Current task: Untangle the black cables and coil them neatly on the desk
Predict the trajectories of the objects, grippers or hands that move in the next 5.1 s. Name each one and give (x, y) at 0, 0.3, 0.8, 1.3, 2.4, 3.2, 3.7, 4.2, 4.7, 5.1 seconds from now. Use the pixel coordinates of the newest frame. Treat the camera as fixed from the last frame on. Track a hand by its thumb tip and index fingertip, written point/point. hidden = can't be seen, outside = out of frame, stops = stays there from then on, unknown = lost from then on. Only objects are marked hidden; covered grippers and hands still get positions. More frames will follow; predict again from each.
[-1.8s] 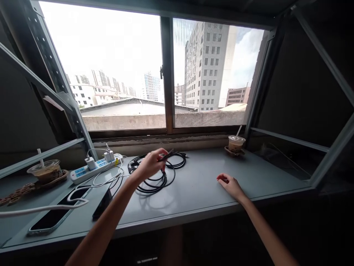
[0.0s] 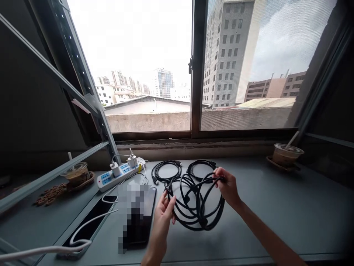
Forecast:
black cable with plugs: (187, 201) (184, 206) (191, 204) (195, 211) (204, 208) (202, 198) (209, 182) (215, 146) (219, 132) (234, 141)
black cable with plugs: (206, 203) (252, 205) (253, 209) (273, 219) (273, 219) (273, 219) (273, 219) (273, 219) (273, 219) (266, 249)
left hand: (176, 197)/(167, 189) (179, 202)/(177, 205) (173, 201)/(171, 198) (181, 215)/(177, 196) (184, 187)/(189, 184) (161, 186)/(164, 184) (188, 196)/(183, 173) (203, 203)/(195, 181) (211, 217)/(212, 207) (221, 196)/(218, 194)
right hand: (215, 177)/(218, 181) (244, 169)/(255, 179) (250, 185)/(245, 179) (264, 201)/(236, 193) (223, 195)/(219, 194) (249, 153)/(242, 157) (232, 140)/(226, 147) (234, 88)/(223, 96) (251, 75)/(237, 83) (255, 77)/(244, 85)

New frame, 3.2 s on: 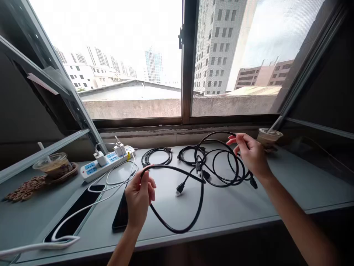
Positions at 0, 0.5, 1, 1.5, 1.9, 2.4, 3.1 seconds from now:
black cable with plugs: (191, 181) (197, 165) (204, 130) (209, 116) (223, 124) (249, 136) (332, 128)
black cable with plugs: (228, 167) (228, 167) (228, 167) (228, 167) (219, 199) (213, 199) (205, 199)
left hand: (149, 173)/(152, 171) (177, 180)/(172, 158) (191, 186)/(183, 165) (199, 197)/(200, 188) (209, 177)/(206, 176) unknown
right hand: (236, 136)/(230, 141) (222, 123)/(215, 131) (226, 65)/(214, 75) (245, 50)/(230, 60) (250, 50)/(238, 61) (295, 30)/(268, 55) outside

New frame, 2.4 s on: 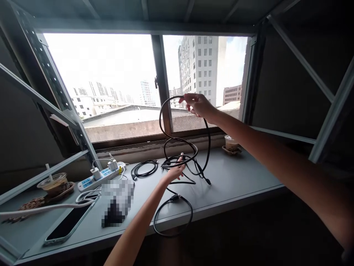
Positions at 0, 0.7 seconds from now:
black cable with plugs: (184, 140) (236, 131)
right hand: (184, 94)/(180, 103) (235, 77)/(229, 86)

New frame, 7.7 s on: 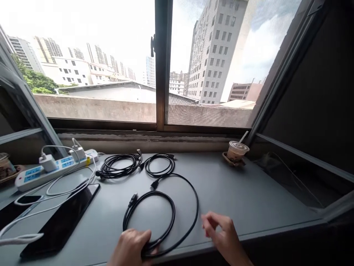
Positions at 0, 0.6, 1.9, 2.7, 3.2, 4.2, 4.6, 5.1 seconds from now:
black cable with plugs: hidden (162, 215) (166, 181) (112, 149) (129, 154) (137, 137) (124, 151) (118, 154)
right hand: (202, 221)/(206, 238) (177, 218)/(183, 231) (187, 186)/(186, 175) (143, 126)/(143, 127) (165, 122)/(163, 132) (194, 108)/(191, 116) (169, 127)/(164, 140) (122, 147)/(123, 144)

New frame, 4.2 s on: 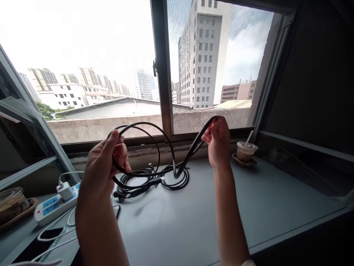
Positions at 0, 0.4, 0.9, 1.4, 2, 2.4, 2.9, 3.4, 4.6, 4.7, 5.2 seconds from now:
black cable with plugs: (169, 151) (162, 166) (156, 170) (154, 160) (183, 157) (206, 161) (173, 168) (163, 149) (187, 158) (187, 160) (179, 159)
left hand: (122, 131)/(125, 145) (120, 133)/(128, 143) (149, 136)/(155, 148) (73, 133)/(93, 149) (139, 137)/(130, 121) (180, 149)/(180, 137) (159, 140)/(143, 158) (142, 142)/(127, 157) (128, 133)/(129, 139) (135, 133)/(136, 140) (156, 140)/(160, 139)
right hand: (216, 119)/(211, 126) (201, 139)/(193, 150) (159, 163)/(155, 159) (207, 127)/(205, 129) (215, 123)/(213, 126) (203, 126)/(196, 128) (201, 126)/(190, 129) (195, 137)/(193, 136) (258, 132)/(255, 137) (246, 133)/(243, 138) (206, 132)/(204, 135)

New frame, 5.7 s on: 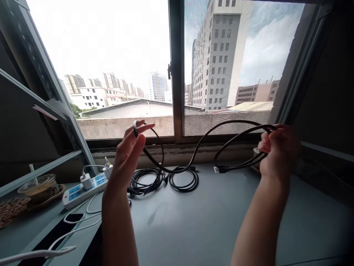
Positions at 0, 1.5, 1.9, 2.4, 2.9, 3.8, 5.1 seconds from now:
black cable with plugs: (198, 148) (258, 185) (215, 162) (182, 156) (189, 163) (229, 189) (167, 156)
left hand: (141, 135)/(153, 126) (206, 219)/(197, 214) (164, 143)/(164, 149) (129, 128)/(133, 123) (179, 150)/(154, 131) (205, 180)/(204, 138) (163, 137)/(140, 123)
right hand: (272, 128)/(271, 132) (319, 139)/(319, 145) (262, 124)/(259, 124) (221, 131)/(220, 133) (218, 125)/(215, 128) (278, 121)/(264, 129) (211, 150)/(208, 150)

